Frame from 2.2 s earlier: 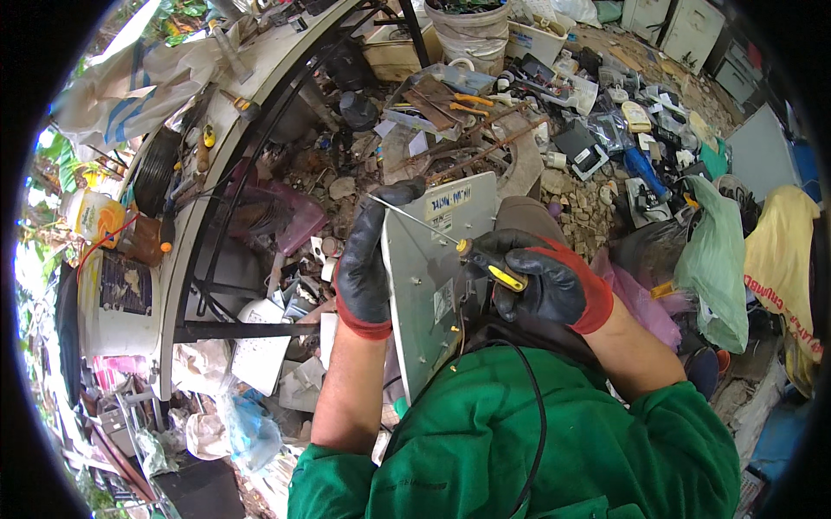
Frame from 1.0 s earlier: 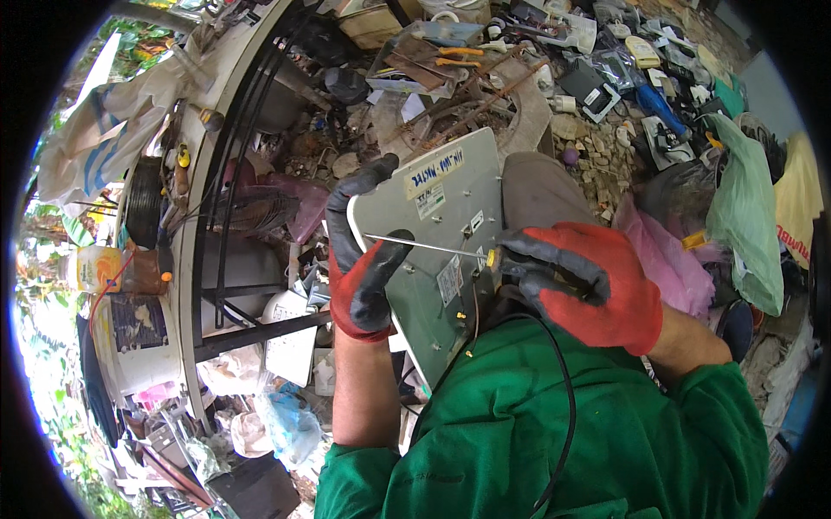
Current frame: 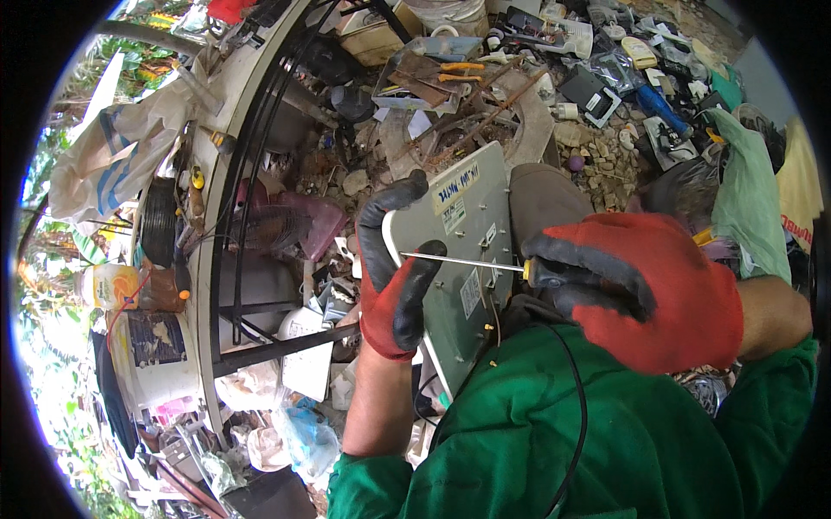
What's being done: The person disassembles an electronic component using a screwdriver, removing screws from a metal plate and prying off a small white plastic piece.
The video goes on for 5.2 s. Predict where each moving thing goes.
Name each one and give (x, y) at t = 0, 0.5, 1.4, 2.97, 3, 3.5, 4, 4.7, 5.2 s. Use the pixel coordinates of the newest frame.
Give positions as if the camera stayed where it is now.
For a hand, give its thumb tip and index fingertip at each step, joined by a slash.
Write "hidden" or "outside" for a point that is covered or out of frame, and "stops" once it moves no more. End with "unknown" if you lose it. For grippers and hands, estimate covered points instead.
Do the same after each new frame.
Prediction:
flat grey panel antenna with metal back plate: (458, 259) (468, 255) (468, 253) (477, 249) (480, 246) (466, 240) (452, 232) (450, 230) (443, 233)
black and yellow screwdriver: (527, 270) (542, 274) (541, 258) (566, 273) (572, 274) (567, 277) (553, 231) (539, 213) (551, 208)
left hand: (443, 251)/(403, 192) (454, 252)/(423, 195) (453, 242)/(423, 185) (470, 237)/(437, 186) (475, 239)/(441, 187) (468, 235)/(438, 196) (451, 219)/(423, 183) (447, 214)/(419, 180) (440, 216)/(421, 179)
right hand: (591, 302)/(558, 244) (590, 298)/(562, 243) (609, 296)/(564, 260) (613, 309)/(561, 257) (612, 310)/(562, 263) (615, 298)/(564, 264) (610, 244)/(552, 220) (593, 235)/(535, 201) (600, 226)/(544, 188)

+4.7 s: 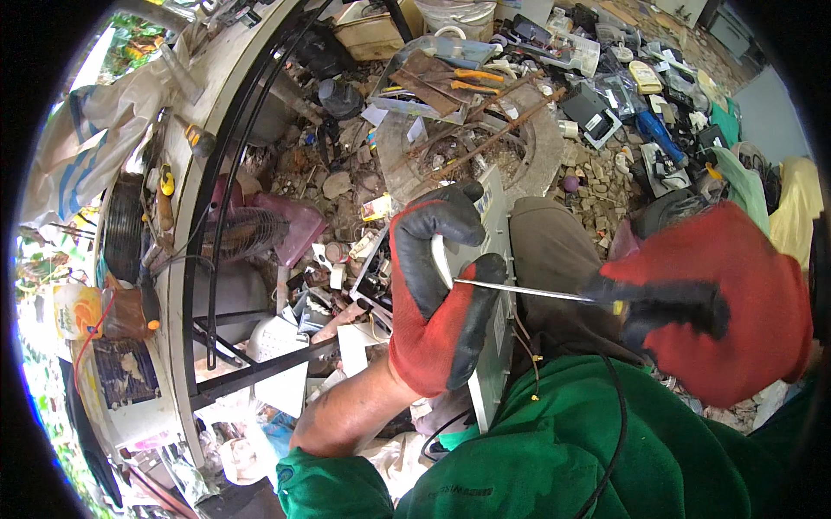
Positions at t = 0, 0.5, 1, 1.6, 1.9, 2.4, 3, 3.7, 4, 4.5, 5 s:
flat grey panel antenna with metal back plate: (495, 293) (486, 295) (495, 295) (496, 301) (498, 304) (495, 304) (496, 305) (501, 308) (490, 312) (493, 315) (494, 325)
black and yellow screwdriver: (617, 305) (622, 294) (596, 287) (612, 294) (610, 315) (599, 308) (611, 321) (615, 303) (579, 306) (594, 311) (557, 317)
left hand: (489, 271)/(464, 229) (478, 272)/(466, 229) (488, 270)/(468, 223) (488, 280)/(457, 228) (487, 282)/(458, 235) (481, 280)/(454, 237) (479, 281)/(453, 232) (479, 284)/(450, 230) (471, 283)/(437, 230) (480, 288)/(441, 233) (478, 298)/(455, 267)
right hand: (664, 335)/(619, 294) (664, 319)/(622, 274) (669, 327)/(630, 293) (663, 319)/(632, 288) (656, 329)/(623, 305) (652, 334)/(619, 310) (650, 371)/(608, 299) (656, 320)/(615, 289) (633, 333)/(590, 303) (639, 327)/(610, 306) (622, 343)/(593, 318)

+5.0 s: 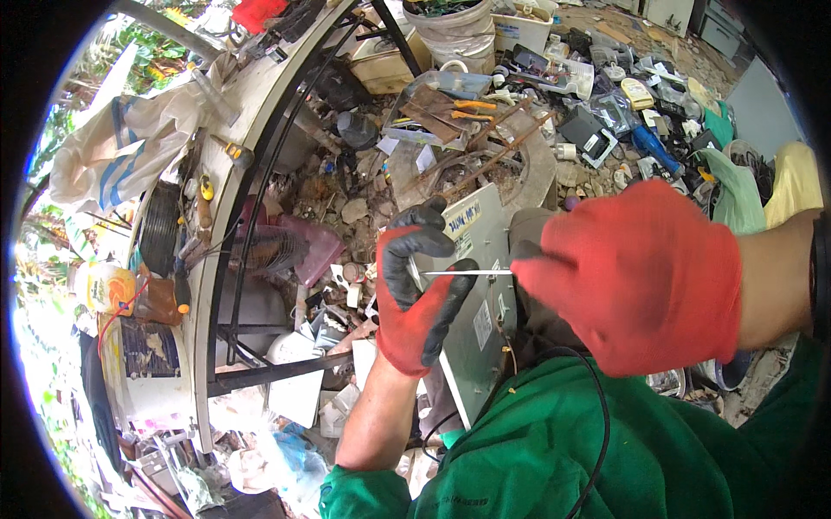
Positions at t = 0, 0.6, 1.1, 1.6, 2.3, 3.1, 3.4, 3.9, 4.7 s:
flat grey panel antenna with metal back plate: (476, 296) (483, 310) (503, 284) (506, 284) (517, 286) (514, 286) (520, 281) stops
black and yellow screwdriver: (519, 272) (572, 278) (584, 256) (588, 244) (596, 243) (598, 232) stops
left hand: (463, 275)/(442, 246) (488, 278)/(484, 243) (510, 256)/(467, 176) (511, 243)/(490, 186) (522, 243)/(503, 185) (519, 235)/(525, 207) (537, 230)/(502, 164) (531, 238)/(493, 162) (539, 240)/(496, 162)
right hand: (584, 297)/(548, 269) (620, 277)/(596, 275) (622, 270)/(597, 246) (623, 265)/(604, 247) (625, 262)/(619, 240) (672, 218)/(647, 222) (681, 228)/(645, 214) (657, 263)/(639, 223) (663, 258)/(649, 208)

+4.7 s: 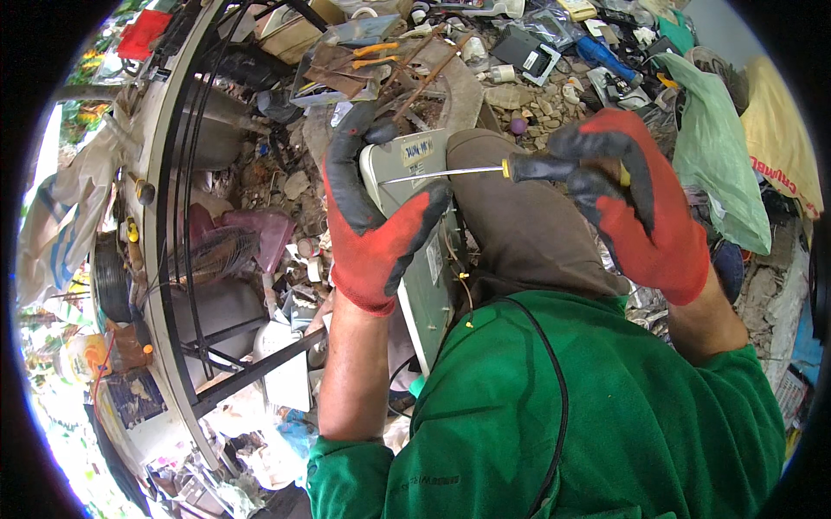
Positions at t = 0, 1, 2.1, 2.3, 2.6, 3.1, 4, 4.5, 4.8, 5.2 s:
flat grey panel antenna with metal back plate: (421, 248) (415, 240) (409, 242) (407, 241) (408, 241) (403, 244) (402, 243) (405, 244) (398, 246) (389, 248)
black and yellow screwdriver: (506, 169) (487, 163) (483, 168) (478, 167) (479, 167) (460, 156) (459, 151) (457, 147) (441, 155) (412, 139)
left hand: (434, 193)/(364, 114) (302, 190)/(332, 133) (303, 193)/(335, 139) (302, 194)/(333, 143) (301, 196)/(332, 143) (307, 190)/(331, 143) (339, 186)/(335, 143) (312, 186)/(341, 151) (319, 190)/(324, 158) (313, 199)/(310, 166)
right hand: (608, 190)/(577, 124) (586, 187)/(554, 121) (573, 196)/(550, 134) (569, 192)/(543, 131) (565, 194)/(540, 131) (561, 172)/(527, 118) (545, 168)/(518, 119) (549, 162)/(516, 103) (531, 173)/(498, 113) (494, 139)/(450, 83)

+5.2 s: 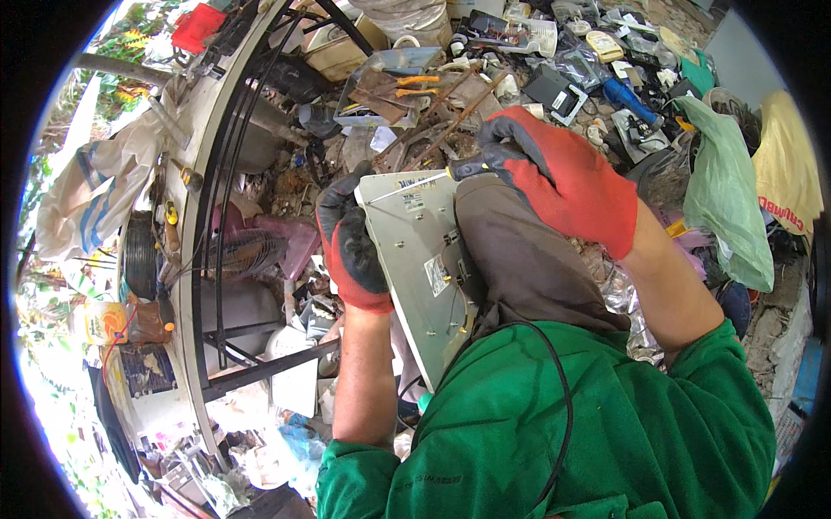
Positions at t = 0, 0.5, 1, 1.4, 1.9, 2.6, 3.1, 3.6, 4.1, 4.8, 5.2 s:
black and yellow screwdriver: (452, 171) (445, 167) (441, 173) (494, 210) (510, 234) (468, 284) (442, 251) (452, 241) (451, 223) (469, 207) (470, 222)
left hand: (357, 212)/(357, 182) (361, 213)/(360, 186) (362, 213)/(348, 187) (353, 210)/(331, 199) (239, 202)/(227, 196) (378, 295)/(330, 248) (378, 252)/(352, 226) (382, 246)/(364, 222) (380, 247)/(368, 225) (394, 246)/(379, 225) (395, 244)/(383, 223)
right hand: (520, 177)/(488, 126) (512, 176)/(487, 138) (511, 171)/(499, 163) (536, 217)/(534, 199) (551, 244)/(544, 220) (525, 301)/(508, 255) (495, 275)/(484, 228) (510, 264)/(492, 216) (502, 219)/(482, 210) (505, 212)/(484, 209) (506, 233)/(477, 211)

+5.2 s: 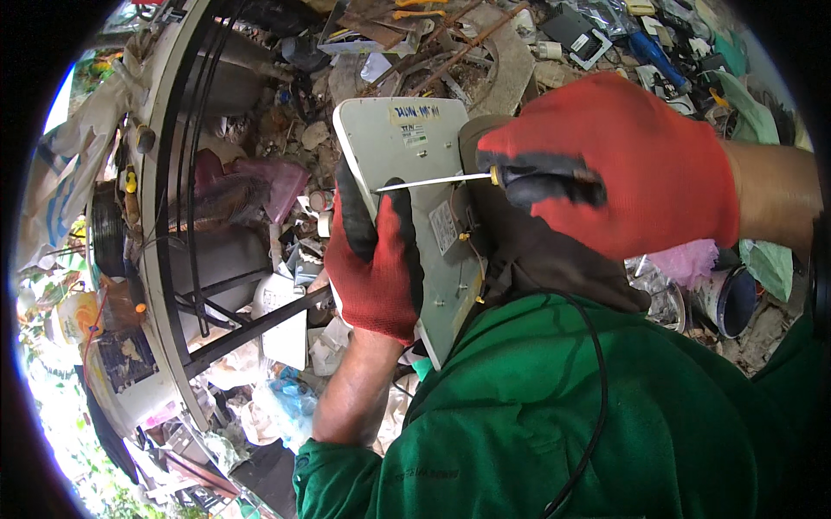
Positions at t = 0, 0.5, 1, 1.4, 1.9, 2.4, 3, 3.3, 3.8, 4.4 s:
black and yellow screwdriver: (495, 175) (467, 162) (490, 162) (492, 163) (503, 163) (496, 165) (500, 159) (495, 158) stops
left hand: (387, 197)/(371, 168) (398, 197)/(368, 154) (403, 201)/(399, 169) (402, 198)/(377, 155) (406, 196)/(314, 152) (404, 195)/(318, 154) (408, 196)/(327, 155) (404, 198)/(319, 156) (403, 197)/(324, 154) (398, 199)/(327, 156)
right hand: (544, 196)/(506, 161) (547, 177)/(488, 149) (607, 178)/(574, 123) (605, 186)/(567, 114) (608, 174)/(569, 114) (604, 188)/(567, 119) (599, 169)/(569, 104) (601, 159)/(565, 100) (598, 163)/(573, 96) (595, 150)/(567, 100)

